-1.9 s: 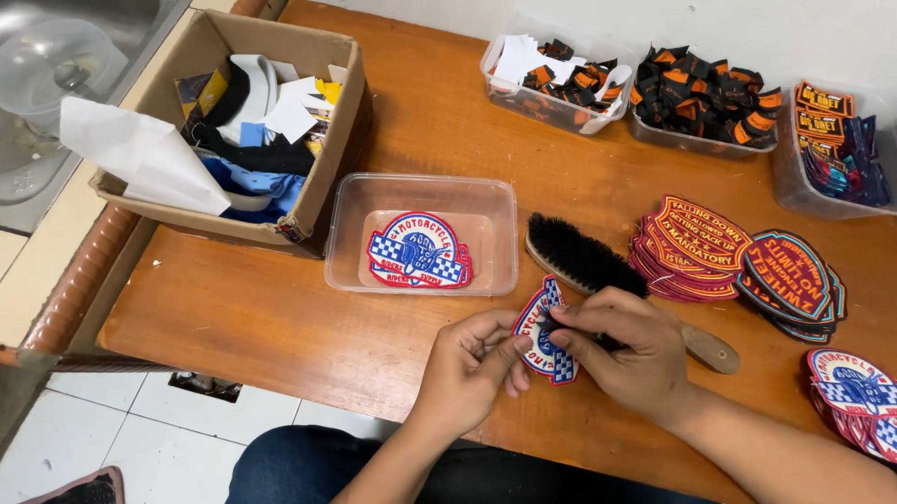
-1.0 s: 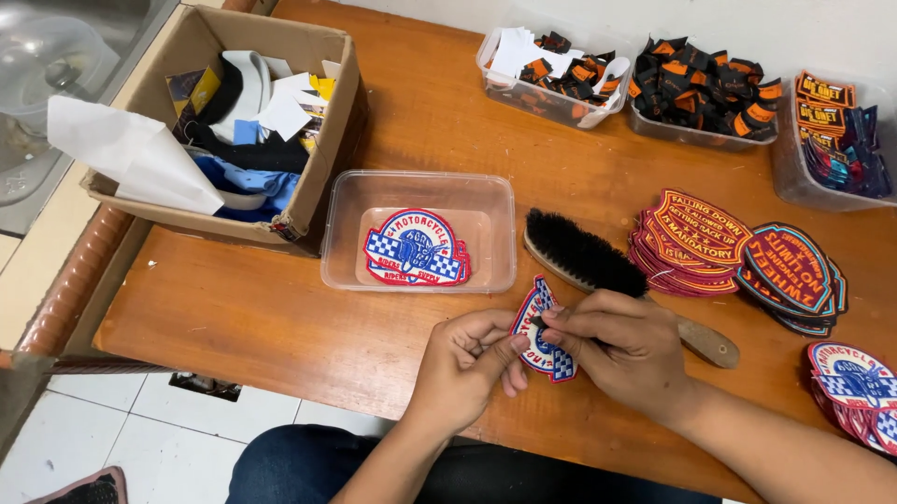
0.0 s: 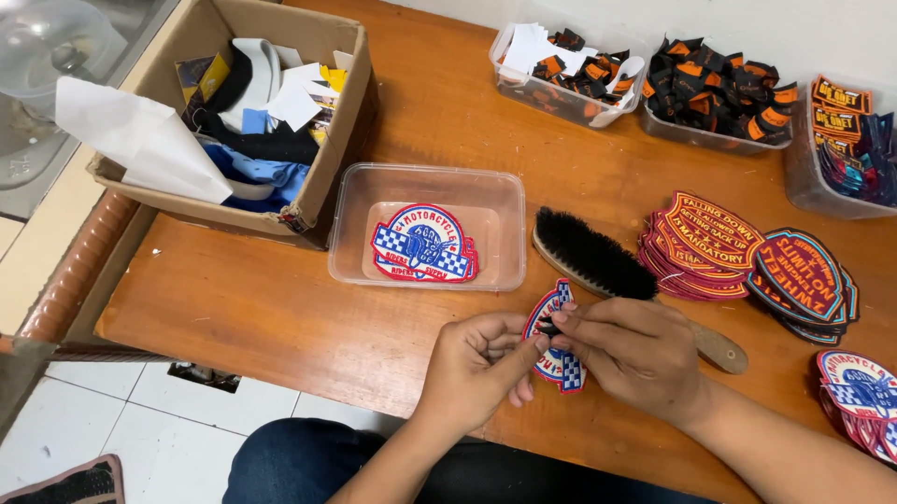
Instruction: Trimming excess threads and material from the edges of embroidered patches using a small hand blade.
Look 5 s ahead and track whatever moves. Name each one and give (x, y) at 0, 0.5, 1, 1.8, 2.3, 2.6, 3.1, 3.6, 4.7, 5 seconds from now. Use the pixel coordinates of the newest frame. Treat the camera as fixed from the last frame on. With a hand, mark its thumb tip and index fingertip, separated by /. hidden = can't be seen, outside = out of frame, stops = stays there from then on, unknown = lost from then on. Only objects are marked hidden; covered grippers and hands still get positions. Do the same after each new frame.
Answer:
red, white and blue motorcycle patch: (555, 336) (553, 338) (553, 341) (555, 347) (556, 348) (555, 350) (556, 351) (558, 352) (554, 378) (552, 379)
left hand: (545, 341)/(554, 334) (543, 342)/(549, 334) (544, 341)/(552, 336) (544, 345)/(552, 333) (545, 345)/(553, 333) (546, 346)/(548, 342) (547, 345)/(549, 342) (547, 346)/(549, 341) (550, 366)/(560, 354) (547, 367)/(560, 358)

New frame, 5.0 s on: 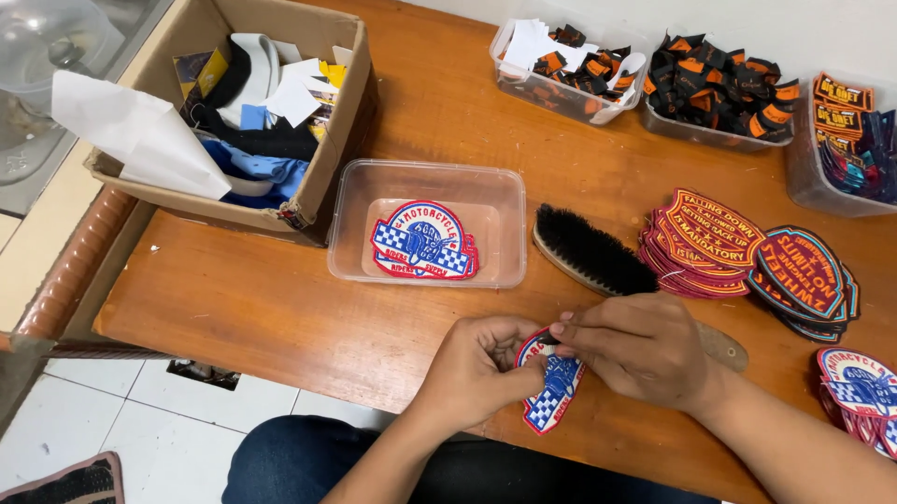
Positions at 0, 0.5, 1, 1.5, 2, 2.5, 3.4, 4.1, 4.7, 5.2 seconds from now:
red, white and blue motorcycle patch: (552, 377) (552, 375) (553, 357) (547, 358) (552, 336) stops
small black thread snips: (561, 340) (593, 316) (613, 331) (607, 335) (637, 306) (575, 321) (573, 322) (567, 325) (577, 325) (567, 323)
left hand: (548, 364)/(560, 355) (542, 361)/(549, 360) (539, 330)/(544, 346) (524, 312)/(513, 361) (540, 327)/(561, 322) (548, 336)/(558, 333) (548, 338)/(558, 334) (532, 326)/(533, 362) (539, 327)/(555, 347) (538, 331)/(543, 327)
right hand: (562, 346)/(556, 334) (581, 324)/(575, 298) (574, 334)/(595, 271) (576, 336)/(586, 278) (627, 324)/(621, 275) (566, 330)/(565, 301) (563, 330)/(563, 302) (564, 332)/(561, 308) (569, 326)/(565, 303) (560, 333)/(560, 305)

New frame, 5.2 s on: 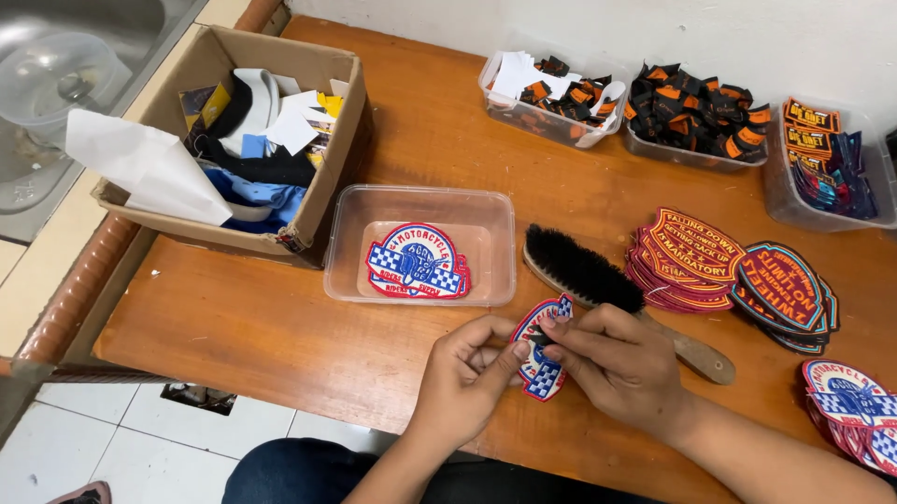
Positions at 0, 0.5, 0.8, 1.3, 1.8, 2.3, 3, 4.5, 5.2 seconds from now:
small black thread snips: (555, 339) (554, 341) (558, 337) (609, 324) (602, 334) (562, 335) (555, 337) (547, 339) (615, 323)
left hand: (528, 347)/(533, 344) (527, 348)/(530, 344) (527, 347)/(532, 341) (510, 330)/(521, 345) (504, 326)/(499, 366) (525, 343)/(541, 327) (533, 351)/(548, 325) (527, 349)/(539, 321) (525, 343)/(534, 333)
right hand: (549, 349)/(548, 321) (549, 349)/(545, 328) (554, 345)/(552, 322) (547, 349)/(579, 283) (565, 334)/(582, 289) (550, 347)/(553, 319) (546, 343)/(549, 319) (548, 350)/(540, 324) (591, 333)/(592, 270)

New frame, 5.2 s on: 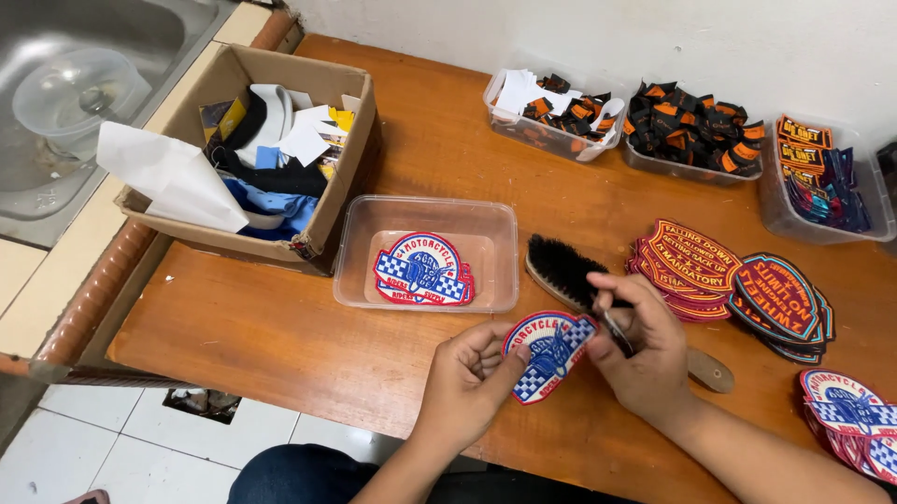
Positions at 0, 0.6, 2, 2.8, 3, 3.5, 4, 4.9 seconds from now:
red, white and blue motorcycle patch: (545, 354) (536, 372) (545, 361) stops
small black thread snips: (615, 330) (594, 350) (561, 345) (553, 349) stops
left hand: (527, 350)/(536, 340) (510, 331)/(518, 374) (535, 360)/(547, 337) (536, 359)/(551, 343) (533, 358)/(550, 341) (533, 359)/(548, 341) (534, 358)/(543, 350) (534, 357)/(543, 349)
right hand: (591, 340)/(592, 279) (560, 350)/(569, 299) (553, 349)/(551, 323) (556, 359)/(550, 345) (555, 361)/(549, 346) (554, 354)/(551, 337) (551, 359)/(546, 343) (548, 362)/(543, 344)

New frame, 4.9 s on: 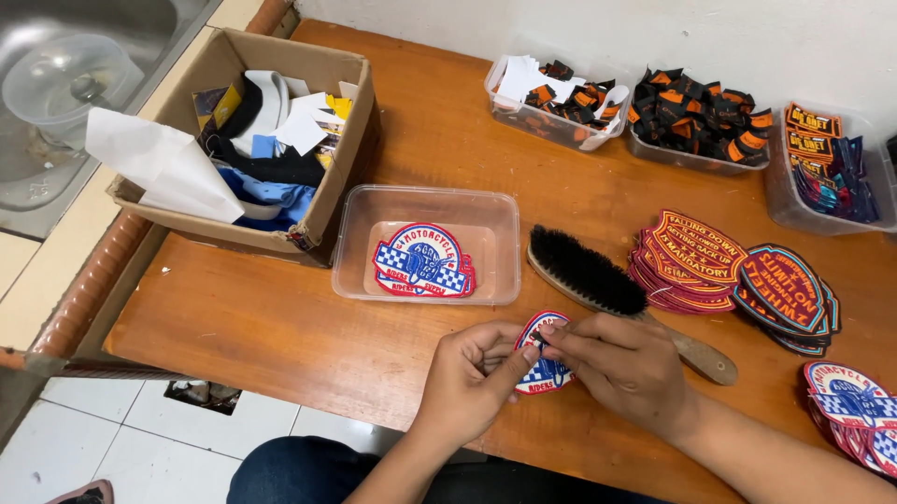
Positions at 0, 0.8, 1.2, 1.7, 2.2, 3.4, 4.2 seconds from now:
red, white and blue motorcycle patch: (544, 354) (539, 361) (548, 343) (553, 335) stops
small black thread snips: (554, 339) (597, 354) (612, 324) (570, 328) (566, 330) (560, 334) (557, 336)
left hand: (536, 349)/(545, 341) (533, 336)/(532, 355) (519, 328)/(538, 338) (524, 334)/(529, 326) (527, 336)/(537, 328) (529, 337)/(542, 327) (527, 339)/(533, 336)
right hand: (550, 354)/(545, 336) (557, 356)/(580, 293) (589, 317)/(591, 281) (560, 338)/(559, 307) (559, 338)/(557, 310) (558, 342)/(558, 320) (555, 345)/(556, 319)

